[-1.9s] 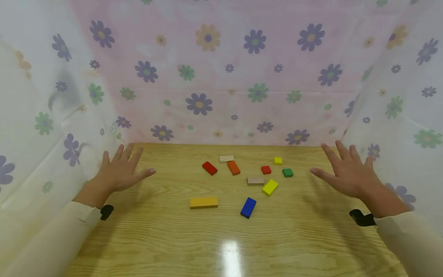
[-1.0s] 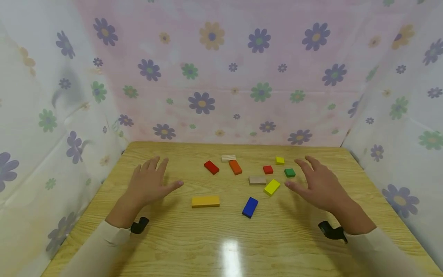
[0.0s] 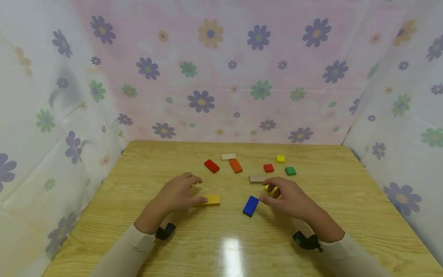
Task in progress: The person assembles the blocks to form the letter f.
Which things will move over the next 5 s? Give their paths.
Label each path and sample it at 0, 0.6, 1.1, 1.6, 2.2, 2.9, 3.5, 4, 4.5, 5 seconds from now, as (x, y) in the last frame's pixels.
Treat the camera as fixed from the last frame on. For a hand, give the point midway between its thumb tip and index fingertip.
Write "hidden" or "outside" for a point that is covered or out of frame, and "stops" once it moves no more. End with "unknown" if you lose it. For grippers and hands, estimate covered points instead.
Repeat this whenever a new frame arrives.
long orange-yellow block: (209, 200) (209, 200) (209, 200) (209, 200) (207, 199) (207, 198) (209, 197) (213, 197) (217, 198) (220, 197)
blue rectangular block: (251, 205) (251, 205) (251, 205) (251, 205) (250, 205) (251, 205) (247, 207) (243, 212) (241, 218) (238, 222)
left hand: (208, 192) (215, 197) (209, 201) (209, 202) (210, 204) (211, 200) (213, 197) (216, 197) (219, 198) (222, 197)
right hand: (265, 192) (259, 198) (257, 202) (256, 208) (255, 209) (256, 210) (253, 210) (249, 215) (247, 220) (243, 224)

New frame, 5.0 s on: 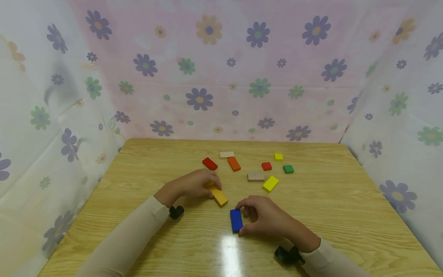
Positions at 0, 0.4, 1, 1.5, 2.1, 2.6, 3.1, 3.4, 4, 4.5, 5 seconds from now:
long orange-yellow block: (218, 195) (222, 197) (223, 198) (224, 196) stops
left hand: (221, 195) (224, 196) (227, 196) (223, 183) (223, 190) (224, 192) (227, 192) stops

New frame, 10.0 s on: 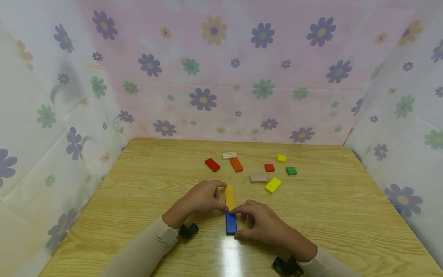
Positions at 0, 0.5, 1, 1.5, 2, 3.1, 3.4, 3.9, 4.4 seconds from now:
left hand: (232, 199) (232, 199) (232, 199) (224, 176) (216, 165) (214, 170) (215, 171) (218, 168) (219, 168)

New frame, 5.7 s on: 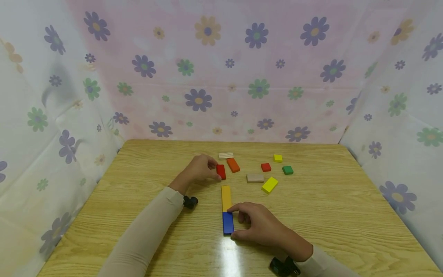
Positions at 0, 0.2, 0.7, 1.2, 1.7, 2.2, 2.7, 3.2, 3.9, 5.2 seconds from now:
left hand: (224, 172) (225, 173) (227, 175) (227, 177) stops

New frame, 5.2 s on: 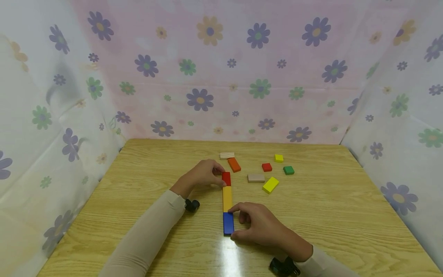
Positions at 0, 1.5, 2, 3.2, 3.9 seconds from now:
long orange-yellow block: (227, 199) (227, 202) (227, 206) stops
blue rectangular block: (228, 224) (228, 228) (227, 234) stops
left hand: (230, 179) (230, 182) (229, 186) (227, 191) (229, 201)
right hand: (233, 226) (234, 229) (233, 236) (234, 237) (239, 225)

